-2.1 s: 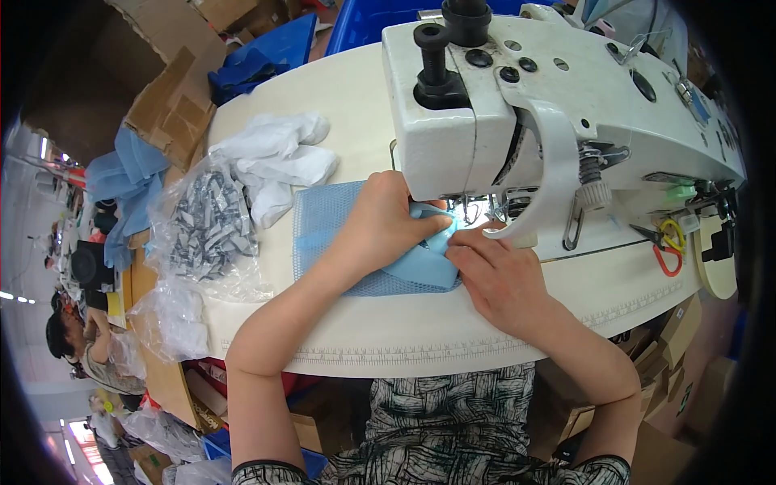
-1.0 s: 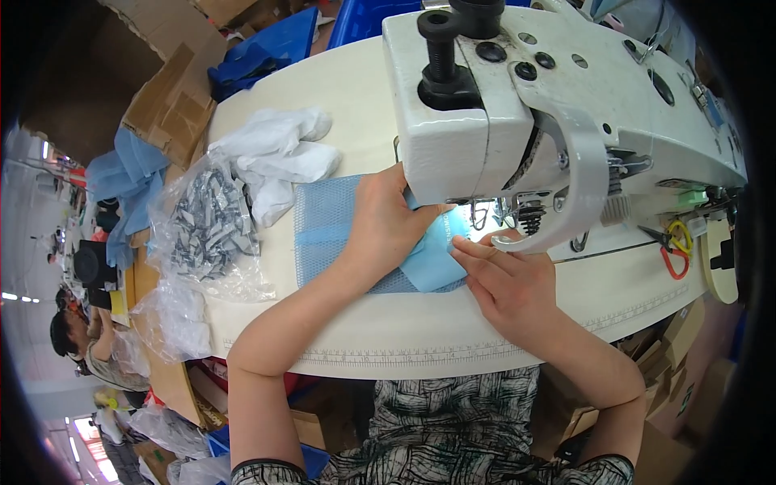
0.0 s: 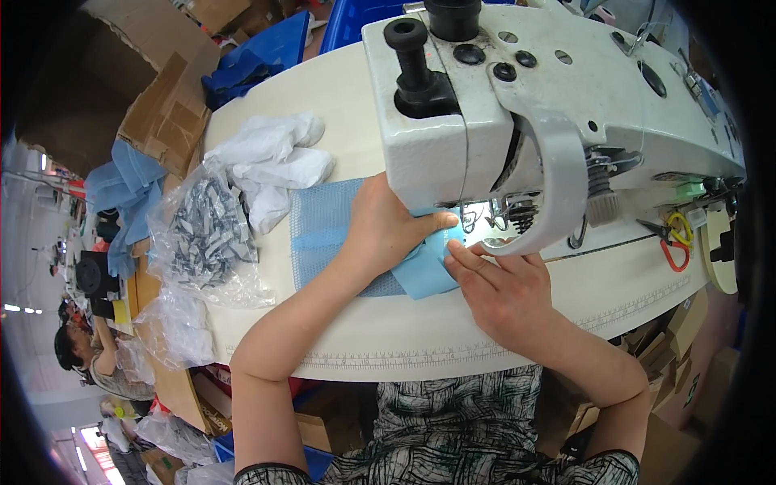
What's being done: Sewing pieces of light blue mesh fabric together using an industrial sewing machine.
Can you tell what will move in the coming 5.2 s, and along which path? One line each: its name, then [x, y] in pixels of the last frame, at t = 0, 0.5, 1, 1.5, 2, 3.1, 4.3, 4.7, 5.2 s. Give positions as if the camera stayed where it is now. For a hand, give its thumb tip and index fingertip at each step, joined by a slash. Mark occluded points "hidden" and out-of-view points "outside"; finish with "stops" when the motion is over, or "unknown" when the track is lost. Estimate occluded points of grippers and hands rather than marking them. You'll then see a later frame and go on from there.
light blue mesh fabric pouch: [349, 233] [340, 226] [344, 220] [346, 217] [350, 211] [358, 245] [353, 224] [330, 224] [327, 229]
left hand: [450, 224]/[432, 190] [436, 196]/[420, 165] [437, 193]/[425, 166] [435, 193]/[414, 170] [459, 273]/[452, 238] [446, 251]/[455, 239] [431, 241]/[454, 218] [423, 240]/[424, 220] [419, 239]/[429, 230]
right hand: [466, 282]/[456, 260] [468, 256]/[454, 236] [483, 248]/[469, 238] [480, 250]/[459, 230] [463, 261]/[470, 240] [475, 285]/[465, 272] [463, 277]/[453, 247] [459, 274]/[450, 240] [425, 312]/[426, 295]

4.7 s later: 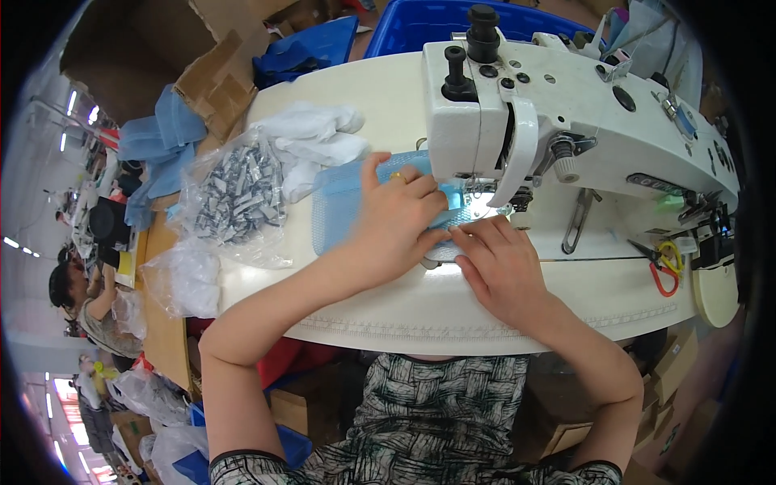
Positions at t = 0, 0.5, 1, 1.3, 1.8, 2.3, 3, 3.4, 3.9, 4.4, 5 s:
light blue mesh fabric pouch: [359, 200] [357, 202] [365, 241] [372, 247] [361, 211] [371, 212] [377, 214] [380, 209] [375, 197] [373, 186] [363, 181]
left hand: [437, 226]/[440, 209] [435, 223]/[444, 217] [455, 221]/[456, 200] [441, 235]/[440, 195] [436, 252]/[447, 229] [445, 242]/[455, 220] [433, 253]/[458, 242] [444, 252]/[452, 240] [437, 239]/[456, 230] [437, 232]/[454, 221] [441, 224]/[443, 213]
right hand: [463, 264]/[459, 232] [429, 291]/[433, 275] [445, 254]/[453, 246] [476, 245]/[475, 238] [455, 270]/[461, 246] [451, 277]/[451, 263] [458, 287]/[453, 268] [462, 285]/[453, 264] [464, 274]/[458, 251] [465, 265]/[461, 243] [441, 245]/[444, 232]

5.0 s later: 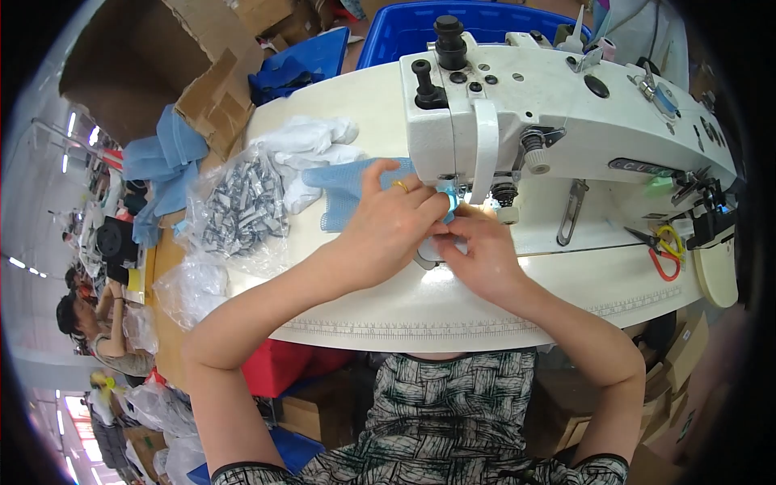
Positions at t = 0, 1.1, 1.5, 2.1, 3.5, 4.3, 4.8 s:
light blue mesh fabric pouch: [359, 189] [375, 227] [373, 223] [375, 222] [367, 213] [367, 204] [371, 225]
left hand: [435, 225]/[436, 214] [434, 257]/[459, 244] [432, 258]/[460, 243] [447, 241]/[462, 225] [447, 225]/[448, 212] [448, 229]/[449, 216] [448, 246]/[449, 235]
right hand: [438, 246]/[441, 234] [458, 293]/[450, 274] [460, 297]/[448, 278] [468, 279]/[458, 263] [455, 226]/[462, 230] [449, 270]/[453, 250] [459, 279]/[458, 269]

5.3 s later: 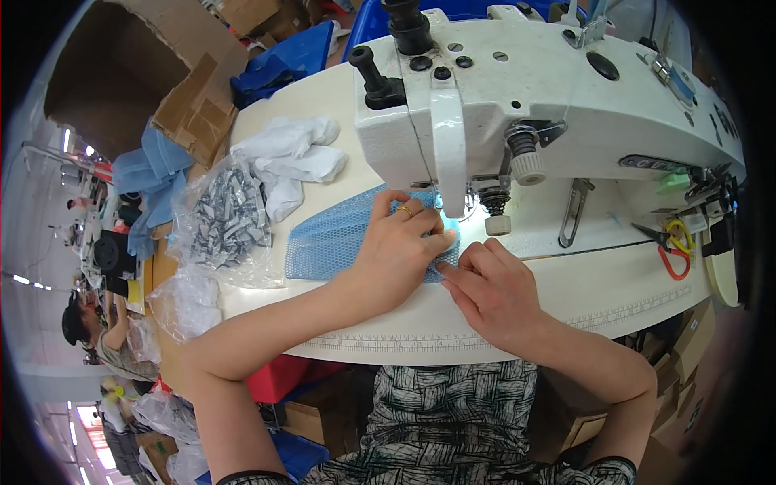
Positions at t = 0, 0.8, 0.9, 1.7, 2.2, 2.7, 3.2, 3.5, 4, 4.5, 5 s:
light blue mesh fabric pouch: [358, 233] [357, 221] [359, 217] [352, 203] [374, 232] [347, 229] [352, 231] [357, 234] [361, 234] [361, 221] [378, 240]
left hand: [433, 250]/[444, 237] [433, 236]/[442, 230] [425, 233]/[449, 220] [421, 239]/[435, 218] [408, 191]/[423, 180] [431, 272]/[432, 257] [428, 227]/[438, 221] [427, 248]/[449, 228] [431, 252]/[455, 234] [436, 239]/[450, 221] [389, 225]/[386, 210]
right hand: [453, 288]/[448, 273] [463, 273]/[455, 253] [464, 270]/[456, 249] [461, 258]/[455, 229] [460, 258]/[446, 235] [461, 267]/[458, 254] [457, 264]/[453, 249] [462, 270]/[456, 254] [465, 271]/[457, 253] [460, 261]/[459, 243] [460, 255]/[458, 237]

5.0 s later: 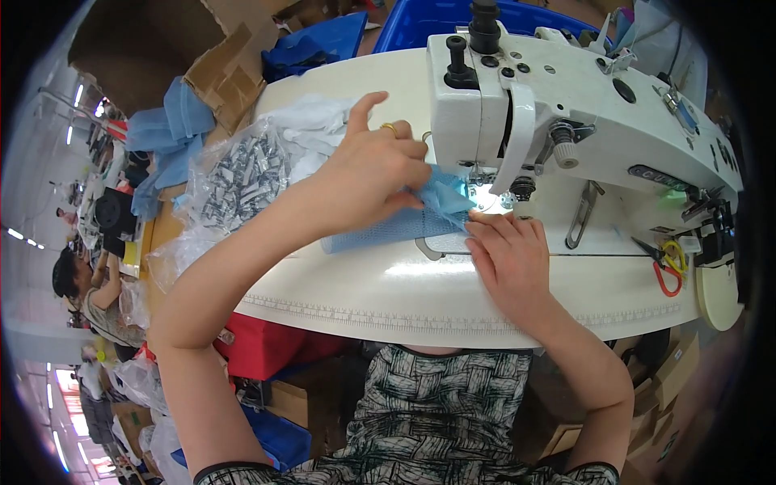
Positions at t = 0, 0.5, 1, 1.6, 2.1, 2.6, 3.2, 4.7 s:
light blue mesh fabric pouch: [400, 221] [381, 200] [385, 202] [387, 202] [387, 192] [412, 205] [376, 212] [385, 208]
left hand: [413, 207]/[412, 193] [453, 261]/[446, 240] [461, 234]/[459, 224] [447, 240]/[468, 227] [454, 232]/[456, 227] [425, 233]/[428, 216] [438, 248]/[450, 240] [457, 280]/[466, 226]
right hand: [474, 245]/[475, 227] [471, 261]/[469, 250] [469, 265]/[464, 243] [470, 270]/[464, 245] [467, 260]/[462, 234] [471, 256]/[468, 223] [468, 274]/[468, 254] [471, 271]/[470, 264]

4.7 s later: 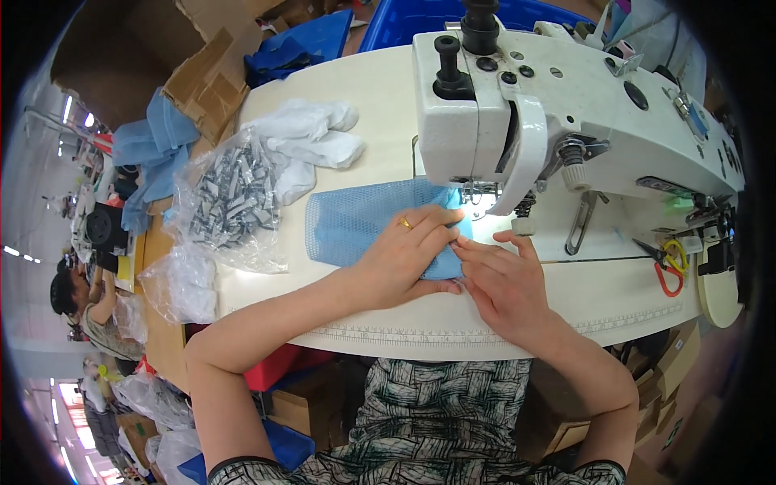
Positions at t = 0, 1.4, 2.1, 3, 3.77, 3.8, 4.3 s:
light blue mesh fabric pouch: [376, 218] [374, 227] [373, 218] [375, 218] [373, 191] stops
left hand: [453, 290]/[461, 234] [446, 267]/[450, 249] [449, 249]/[452, 230] [450, 253]/[455, 237] [450, 218]/[450, 209] [449, 216]/[450, 207] [446, 213]/[447, 201]
right hand: [468, 280]/[467, 273] [468, 288]/[461, 270] [472, 275]/[463, 251] [476, 273]/[467, 252] [474, 253]/[467, 223] stops

